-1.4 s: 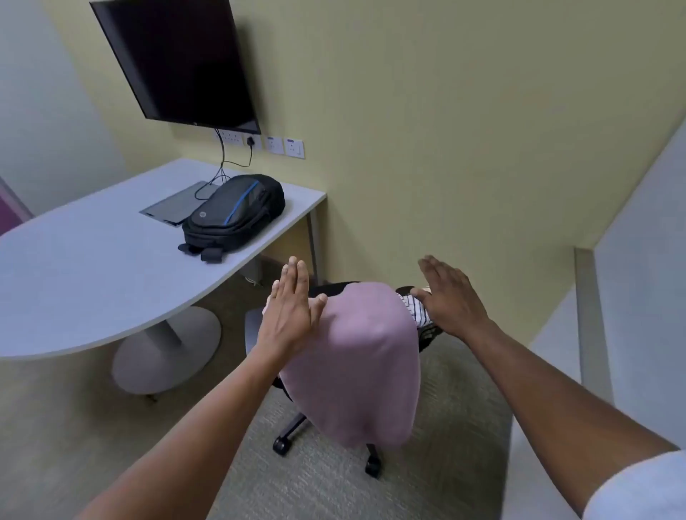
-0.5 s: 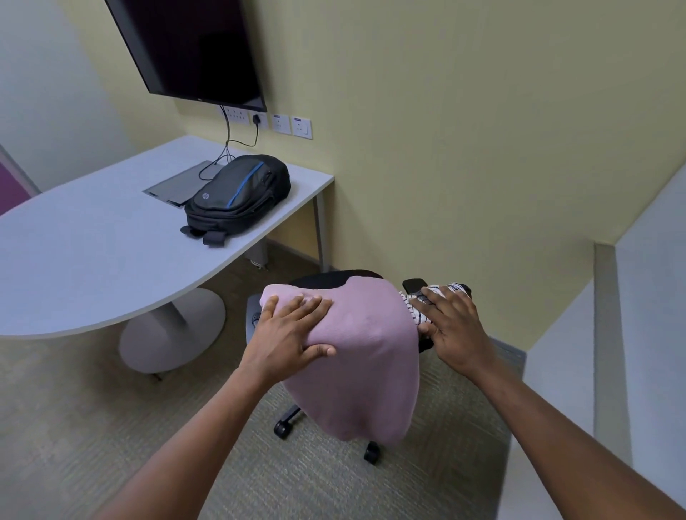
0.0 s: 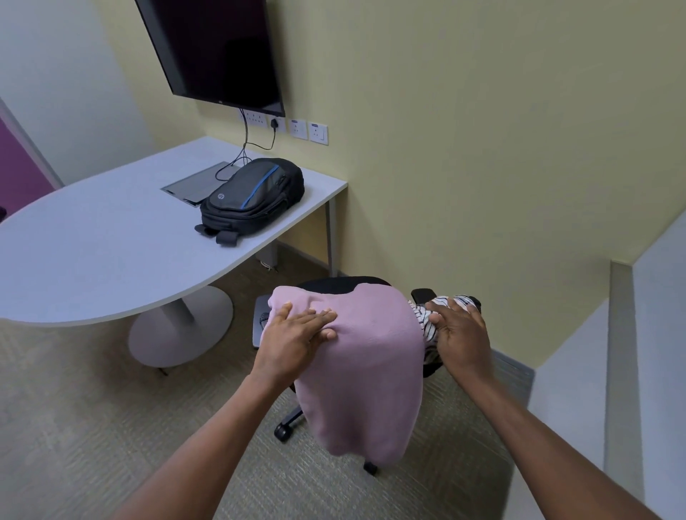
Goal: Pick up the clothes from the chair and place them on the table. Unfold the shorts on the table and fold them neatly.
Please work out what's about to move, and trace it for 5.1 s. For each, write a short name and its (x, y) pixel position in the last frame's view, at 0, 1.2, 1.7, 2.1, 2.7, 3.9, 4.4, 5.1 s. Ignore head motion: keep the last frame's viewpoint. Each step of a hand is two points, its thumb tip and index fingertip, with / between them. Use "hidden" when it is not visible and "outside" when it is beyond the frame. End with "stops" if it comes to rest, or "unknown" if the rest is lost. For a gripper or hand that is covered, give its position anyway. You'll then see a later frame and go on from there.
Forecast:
pink top: (359, 365) (252, 291) (108, 245) (58, 218) (27, 132) (88, 188) (105, 202) (110, 198)
black-and-white striped shorts: (434, 316) (312, 226) (95, 153) (34, 127) outside (107, 162) (129, 179) (131, 174)
left hand: (335, 323)/(333, 315) (188, 190)/(203, 217) (46, 160)/(71, 189) outside/(21, 159) outside (87, 167)/(88, 160) (108, 204)/(100, 191) (111, 204)/(103, 184)
right hand: (435, 312)/(429, 306) (260, 175)/(251, 185) (114, 153)/(112, 153) (58, 126)/(48, 132) (10, 40)/(6, 50) (112, 168)/(115, 166) (124, 190)/(134, 191) (128, 183)/(134, 186)

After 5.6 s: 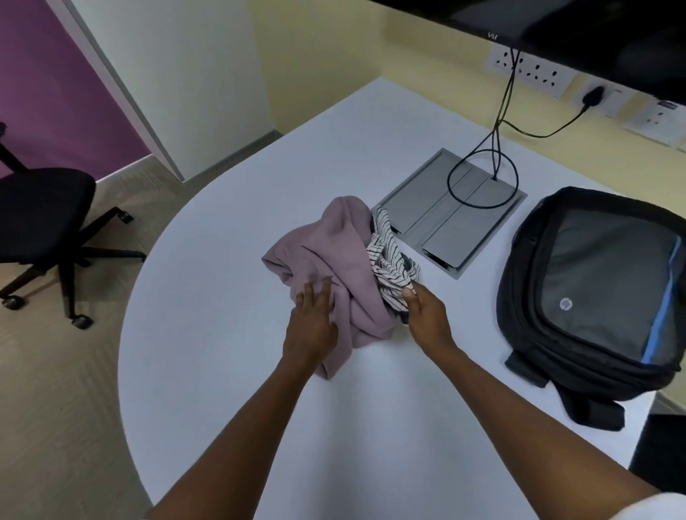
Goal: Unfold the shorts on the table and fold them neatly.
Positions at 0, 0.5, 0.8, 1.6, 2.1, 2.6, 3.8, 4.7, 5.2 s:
pink top: (332, 273) (385, 321) stops
black-and-white striped shorts: (391, 266) (437, 316) (482, 338) (519, 441) outside outside (431, 424) (495, 450) (418, 460)
left hand: (332, 321)/(324, 281) (399, 370)/(383, 326) (465, 355)/(440, 309) (523, 464)/(524, 455) (541, 449)/(542, 444) (535, 427)/(552, 420) (317, 290)/(318, 277) (294, 462)/(319, 432) outside
right hand: (408, 288)/(399, 286) (478, 306)/(460, 305) (539, 305)/(513, 318) (548, 413)/(524, 386) (541, 481)/(533, 427) (523, 499)/(507, 415) (534, 400)/(579, 424) outside outside

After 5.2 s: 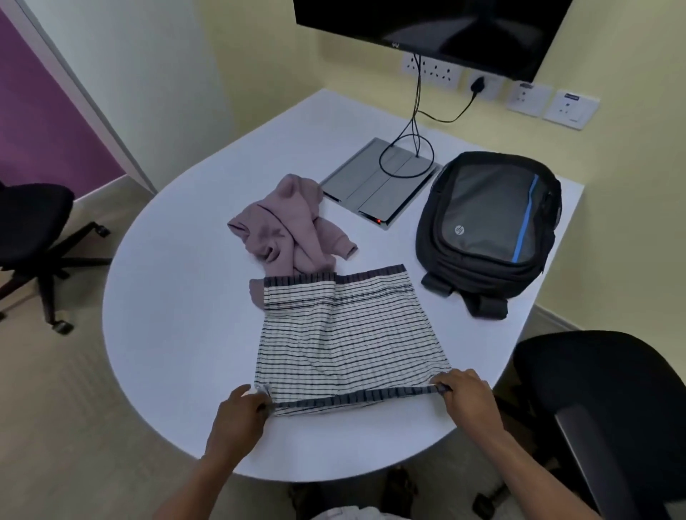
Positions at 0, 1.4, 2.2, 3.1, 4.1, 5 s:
black-and-white striped shorts: (345, 341) (353, 379) (344, 388) (351, 342) (344, 356) (349, 383)
left hand: (266, 409)/(267, 415) (250, 482)/(269, 480) (215, 433)/(229, 426) (249, 312)/(251, 314) (264, 354)/(258, 355) (262, 411)/(257, 414)
right hand: (452, 394)/(432, 388) (467, 444)/(458, 445) (466, 418)/(473, 419) (435, 301)/(439, 304) (411, 348)/(409, 325) (323, 470)/(308, 443)

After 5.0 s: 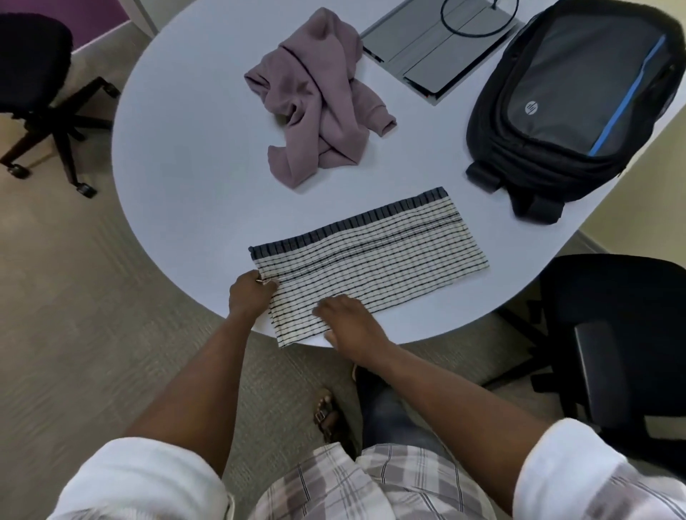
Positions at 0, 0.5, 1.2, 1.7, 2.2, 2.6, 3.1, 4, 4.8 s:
black-and-white striped shorts: (368, 266) (369, 264) (350, 261) (354, 262) (385, 256) (395, 251) (402, 251) (390, 255) (386, 249)
left hand: (276, 280)/(271, 283) (274, 280)/(270, 284) (243, 274)/(245, 275) (262, 239)/(265, 239) (371, 210)/(370, 211) (412, 206)/(410, 207) (423, 219)/(424, 223) (369, 313)/(366, 281) (349, 288)/(349, 281)
right hand: (332, 339)/(320, 314) (309, 349)/(300, 325) (282, 322)/(284, 318) (307, 291)/(310, 291) (401, 272)/(408, 280) (441, 265)/(444, 273) (452, 264)/(463, 265) (452, 311)/(441, 282) (451, 306)/(435, 288)

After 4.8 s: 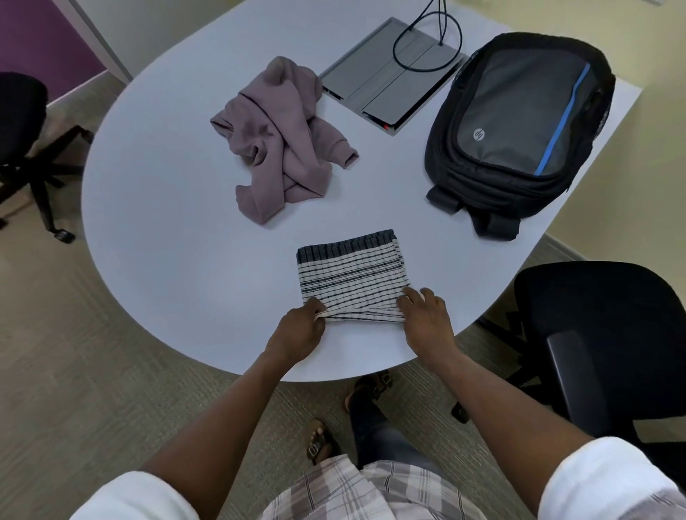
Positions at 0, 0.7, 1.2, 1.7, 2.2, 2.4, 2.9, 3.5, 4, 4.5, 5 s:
black-and-white striped shorts: (354, 277) (346, 287) (345, 266) (357, 255) (364, 248) (361, 250) (358, 249) (354, 249) (353, 256) (336, 268) (255, 268)
left hand: (320, 319)/(321, 312) (302, 328)/(306, 319) (300, 254)/(300, 261) (321, 260)/(313, 247) (318, 236)/(311, 246) (314, 242)/(307, 251) (345, 250)/(339, 225) (317, 250)/(298, 228) (314, 257)/(308, 256) (291, 267)/(290, 268) (208, 274)/(210, 272)
right hand: (422, 328)/(405, 311) (394, 306)/(392, 307) (388, 264)/(395, 259) (404, 240)/(405, 241) (413, 232)/(414, 235) (409, 230)/(412, 232) (364, 251)/(364, 222) (394, 246)/(410, 222) (392, 261)/(402, 248) (371, 274)/(378, 269) (293, 267)/(302, 259)

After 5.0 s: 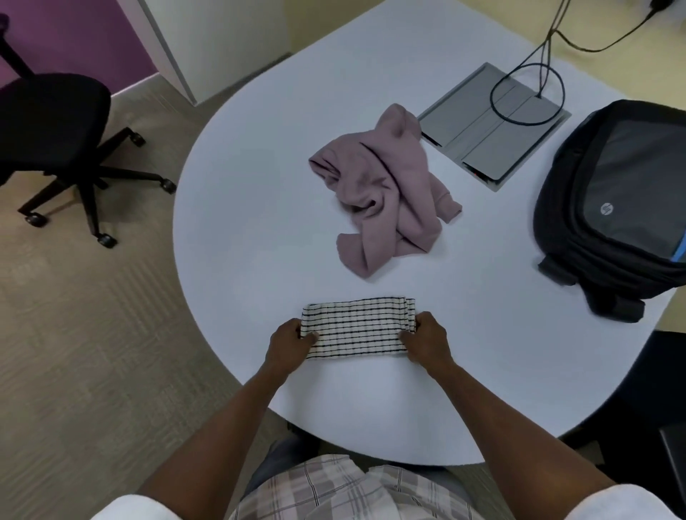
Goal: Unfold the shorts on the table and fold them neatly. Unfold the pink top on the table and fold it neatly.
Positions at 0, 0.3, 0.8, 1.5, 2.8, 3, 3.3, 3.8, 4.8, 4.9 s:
black-and-white striped shorts: (358, 327) (301, 308) (251, 261) (236, 236) (230, 241) stops
left hand: (314, 333)/(312, 329) (255, 317)/(249, 321) (208, 280)/(205, 284) (211, 266)/(197, 237) (344, 266)/(337, 228) (371, 261)/(369, 225) (394, 263)/(389, 218) (392, 245)/(399, 235) (417, 192)/(433, 161) (423, 177)/(439, 140)
right hand: (404, 334)/(411, 324) (344, 306)/(350, 300) (290, 245)/(295, 238) (272, 253)/(272, 224) (405, 254)/(415, 222) (436, 270)/(443, 242) (464, 285)/(462, 268) (484, 290)/(478, 280) (400, 229)/(426, 189) (432, 211)/(430, 192)

